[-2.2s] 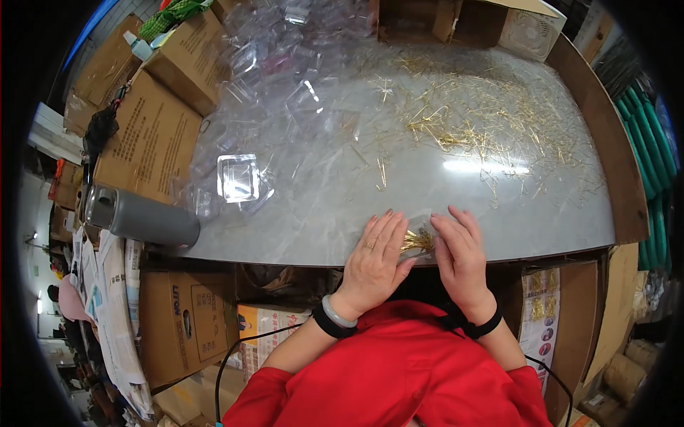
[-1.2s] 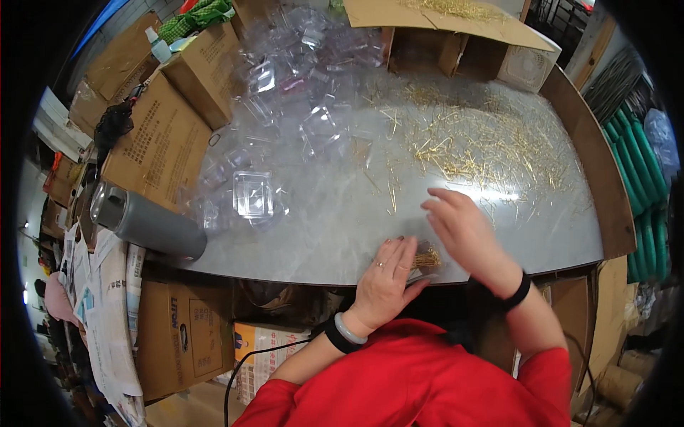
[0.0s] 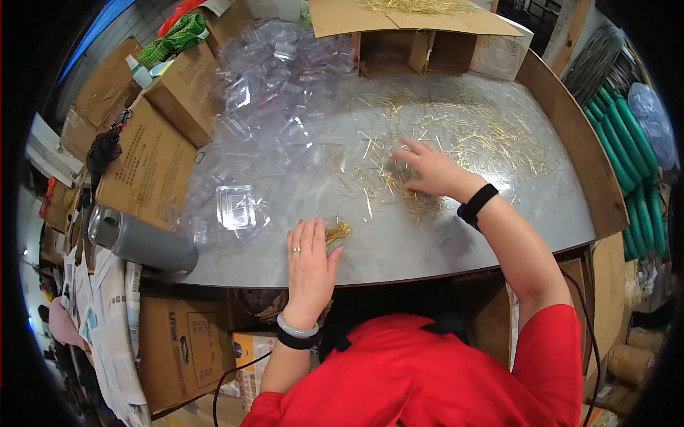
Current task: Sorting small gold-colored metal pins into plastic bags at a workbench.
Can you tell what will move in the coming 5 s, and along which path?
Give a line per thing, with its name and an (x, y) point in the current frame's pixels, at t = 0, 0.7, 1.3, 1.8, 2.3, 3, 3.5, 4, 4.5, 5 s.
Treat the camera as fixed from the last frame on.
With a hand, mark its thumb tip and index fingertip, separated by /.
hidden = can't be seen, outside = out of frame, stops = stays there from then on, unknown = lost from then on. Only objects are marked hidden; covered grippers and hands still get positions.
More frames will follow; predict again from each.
bunch of loose gold pins: (411, 187) (414, 206) (407, 198) (404, 213) (401, 224) (417, 242) (414, 242) (412, 240) (418, 245) (425, 245)
left hand: (337, 251)/(321, 220) (394, 264)/(387, 232) (397, 263)/(390, 232) (394, 263)/(382, 230) (393, 264)/(381, 232) (409, 266)/(399, 228) (399, 273)/(386, 238) (415, 265)/(410, 230) (404, 263)/(414, 242) (414, 265)/(419, 238)
right hand: (408, 183)/(395, 156) (409, 252)/(410, 215) (407, 202)/(399, 178) (407, 256)/(409, 219) (406, 259)/(401, 232) (432, 245)/(435, 223) (440, 250)/(443, 234) (432, 251)/(430, 242) (431, 236)/(430, 226) (439, 221)/(437, 201)

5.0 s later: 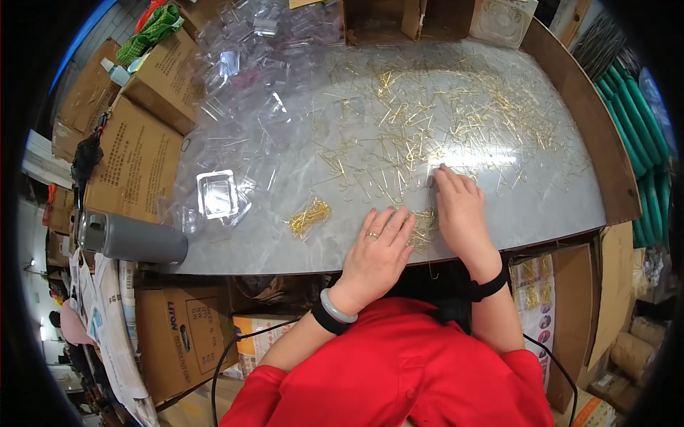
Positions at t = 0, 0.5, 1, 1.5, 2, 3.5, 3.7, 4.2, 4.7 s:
bunch of loose gold pins: (419, 226) (417, 228) (412, 228) (412, 232) (414, 235) stops
right hand: (435, 199)/(432, 177) (441, 241)/(438, 232) (425, 268)/(436, 253) (430, 265)/(427, 257) (427, 264)/(430, 259) (439, 223)/(429, 206) (452, 211)/(440, 189) (429, 229)/(419, 215) (415, 221)/(408, 215)

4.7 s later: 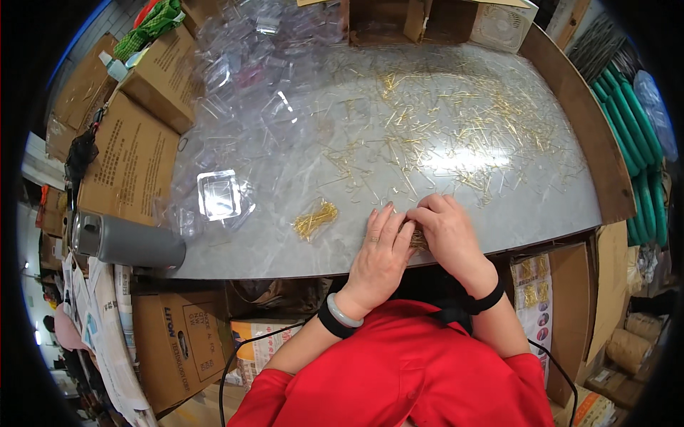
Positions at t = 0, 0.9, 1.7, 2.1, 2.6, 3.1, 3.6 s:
bunch of loose gold pins: (417, 239) (417, 238) (388, 239) (388, 244) (392, 234) stops
left hand: (408, 250)/(413, 221) (411, 250)/(409, 219) (381, 260)/(369, 216) (379, 259)/(375, 220) (393, 245)/(382, 223) (384, 262)/(366, 221) (394, 257)/(389, 214)
right hand: (422, 222)/(415, 215) (448, 227)/(437, 211) (409, 249)/(402, 224) (418, 244)/(404, 232) (413, 241)/(407, 225) (417, 243)/(405, 220) (419, 242)/(404, 218)

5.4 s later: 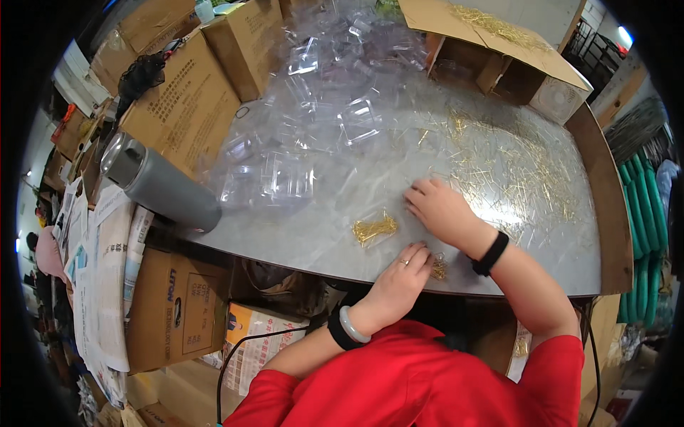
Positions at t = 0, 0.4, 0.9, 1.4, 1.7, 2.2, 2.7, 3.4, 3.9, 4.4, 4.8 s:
bunch of loose gold pins: (436, 268) (434, 270) (429, 272) (425, 271) (423, 270) (419, 270) (432, 271) (440, 266) stops
left hand: (419, 277)/(430, 257) (413, 279)/(429, 260) (408, 277)/(431, 261) (404, 274)/(421, 262) (408, 270)/(427, 254) (402, 268)/(415, 254) (411, 275)/(430, 253) (422, 272)/(438, 245) (424, 268)/(441, 240) (425, 271)/(438, 244) (426, 270)/(440, 247)
right hand: (413, 213)/(411, 197) (447, 269)/(448, 246) (447, 254)/(451, 237) (423, 243)/(433, 238) (423, 235)/(426, 227) (430, 253)/(437, 245) (451, 255)/(454, 242) (458, 269)/(456, 254) (466, 269)/(468, 240) (463, 276)/(469, 240) (459, 276)/(471, 240)

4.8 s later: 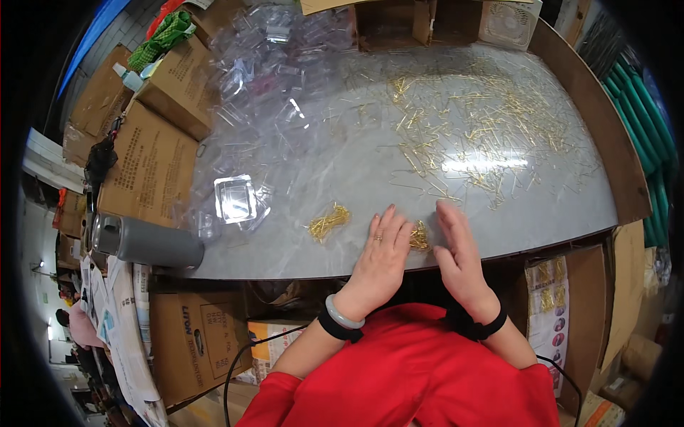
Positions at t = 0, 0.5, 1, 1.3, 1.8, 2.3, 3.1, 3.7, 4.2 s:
clear plastic tray of gold pins: (328, 222) (328, 222) (328, 222) (328, 222) (340, 260) (371, 295) (390, 241) (399, 237) (409, 237)
bunch of loose gold pins: (417, 236) (404, 242) (404, 242) (395, 242) (396, 240) (379, 273) hidden hidden hidden
left hand: (403, 248)/(409, 221) (397, 255)/(396, 215) (390, 259)/(390, 226) (307, 241)/(308, 242) (321, 271)/(324, 276) (362, 302)/(363, 306) (380, 247)/(369, 240) (386, 257)/(373, 221) (386, 256)/(378, 219)
right hand: (438, 247)/(439, 205) (417, 250)/(409, 224) (416, 249)/(408, 224) (419, 249)/(408, 225) (418, 249)/(410, 225) (402, 275)/(389, 252) (405, 248)/(401, 228) (406, 256)/(403, 224) (406, 257)/(417, 209)

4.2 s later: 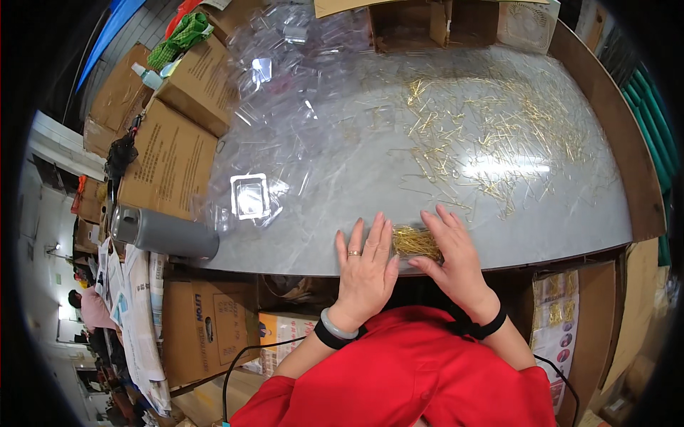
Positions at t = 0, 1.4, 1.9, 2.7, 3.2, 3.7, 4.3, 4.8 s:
left hand: (393, 259)/(386, 222) (416, 259)/(413, 223) (416, 258)/(411, 222) (416, 256)/(412, 224) (417, 256)/(408, 222) (415, 257)/(407, 222) (413, 258)/(410, 222) (400, 255)/(399, 215)
right hand: (412, 261)/(425, 214) (428, 249)/(439, 218) (427, 247)/(431, 216) (433, 240)/(437, 231) (426, 262)/(433, 229) (433, 246)/(434, 238) (418, 264)/(429, 221) (404, 264)/(407, 223)

